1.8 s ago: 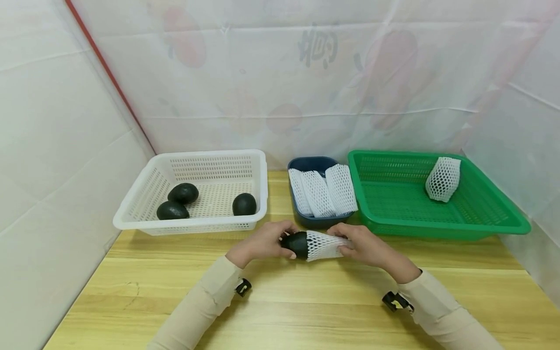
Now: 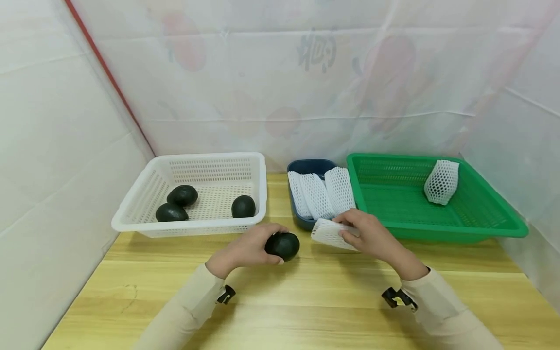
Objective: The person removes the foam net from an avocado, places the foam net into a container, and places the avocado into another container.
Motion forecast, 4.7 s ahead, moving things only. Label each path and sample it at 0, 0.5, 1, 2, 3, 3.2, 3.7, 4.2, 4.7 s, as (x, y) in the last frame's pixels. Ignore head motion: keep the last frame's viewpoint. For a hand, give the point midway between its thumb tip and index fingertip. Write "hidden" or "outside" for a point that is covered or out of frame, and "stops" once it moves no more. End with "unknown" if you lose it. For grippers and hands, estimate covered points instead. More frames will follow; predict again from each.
dark green avocado: (283, 246) (276, 240) (269, 234) (254, 225) (229, 206) (227, 204) (221, 208) (200, 212) (200, 212)
white foam net sleeve: (333, 234) (338, 218) (325, 195) (320, 183) stops
left hand: (289, 250) (284, 244) (276, 237) (261, 227) (236, 205) (232, 203) (221, 199) (222, 202) (241, 206)
right hand: (343, 231) (341, 207) (335, 181) (338, 176) (313, 197) (307, 200) (293, 208) (291, 212) (308, 207)

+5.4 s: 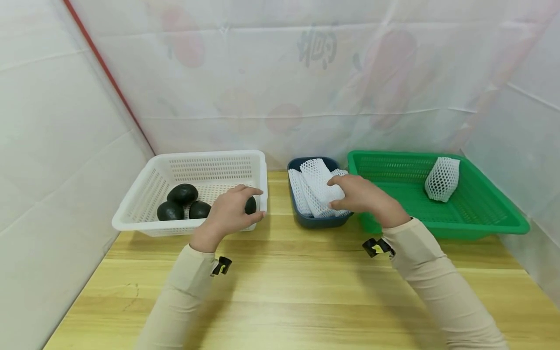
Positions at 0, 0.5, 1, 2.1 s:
left hand: (266, 205) (284, 205) (307, 212) unknown
right hand: (333, 196) (348, 187) (361, 181) unknown

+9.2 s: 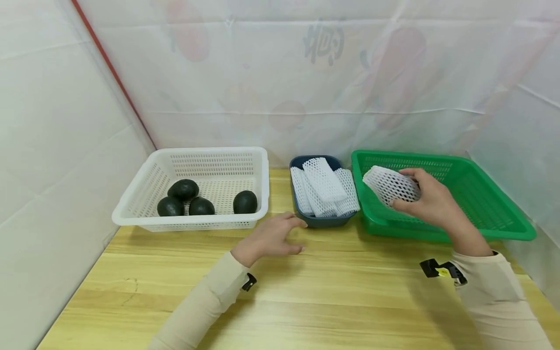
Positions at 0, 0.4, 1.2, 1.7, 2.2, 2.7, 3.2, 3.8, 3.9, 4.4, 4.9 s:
dark green avocado: (397, 190) (384, 198) (354, 213) (342, 223) (328, 233) (322, 238) stops
white foam net sleeve: (392, 188) (379, 196) (348, 212) (336, 222) (324, 233) (317, 238) (316, 237) (318, 237) stops
left hand: (310, 239) (302, 239) (288, 245) (278, 246) (268, 248) (259, 248) (260, 247) (262, 245) (266, 245) (282, 242) (291, 238)
right hand: (403, 186) (385, 194) (358, 213) (346, 224) (333, 235) (325, 241) (329, 236) (331, 239) (332, 241) (338, 241) (343, 240)

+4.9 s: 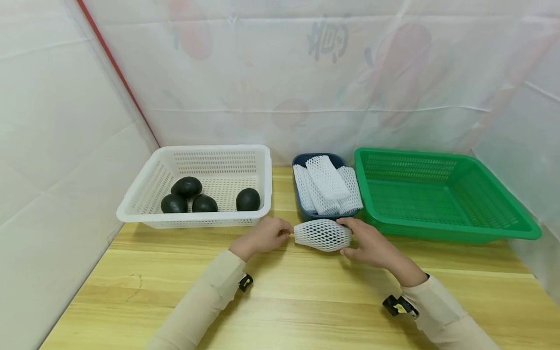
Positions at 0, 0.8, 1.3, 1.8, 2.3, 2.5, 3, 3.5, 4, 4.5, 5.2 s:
dark green avocado: (326, 235) (327, 234) (326, 234) (323, 235) (314, 233) (312, 234) (310, 232) (310, 232) (311, 233) (309, 233) (303, 234)
left hand: (294, 236) (306, 235) (310, 238) (311, 239) (306, 235) (304, 236) (301, 234) (304, 233) (308, 232) (309, 233) (303, 235)

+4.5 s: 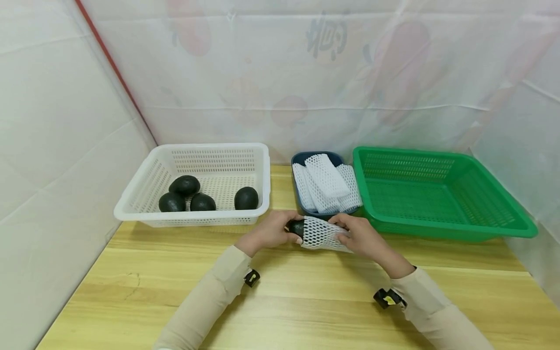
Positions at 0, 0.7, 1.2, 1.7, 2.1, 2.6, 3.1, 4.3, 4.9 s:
dark green avocado: (307, 231) (301, 232) (303, 231) (306, 232) (302, 232) (293, 231) (280, 236) (249, 243) (249, 242)
white foam net sleeve: (326, 235) (331, 237) (329, 235) (322, 238) (329, 237) (333, 236) (338, 220) (340, 176) (337, 176)
left hand: (307, 232) (302, 234) (305, 233) (311, 234) (308, 235) (301, 233) (286, 239) (256, 244) (257, 243)
right hand: (338, 233) (344, 234) (341, 232) (330, 236) (339, 234) (348, 235) (351, 214) (360, 164) (359, 177)

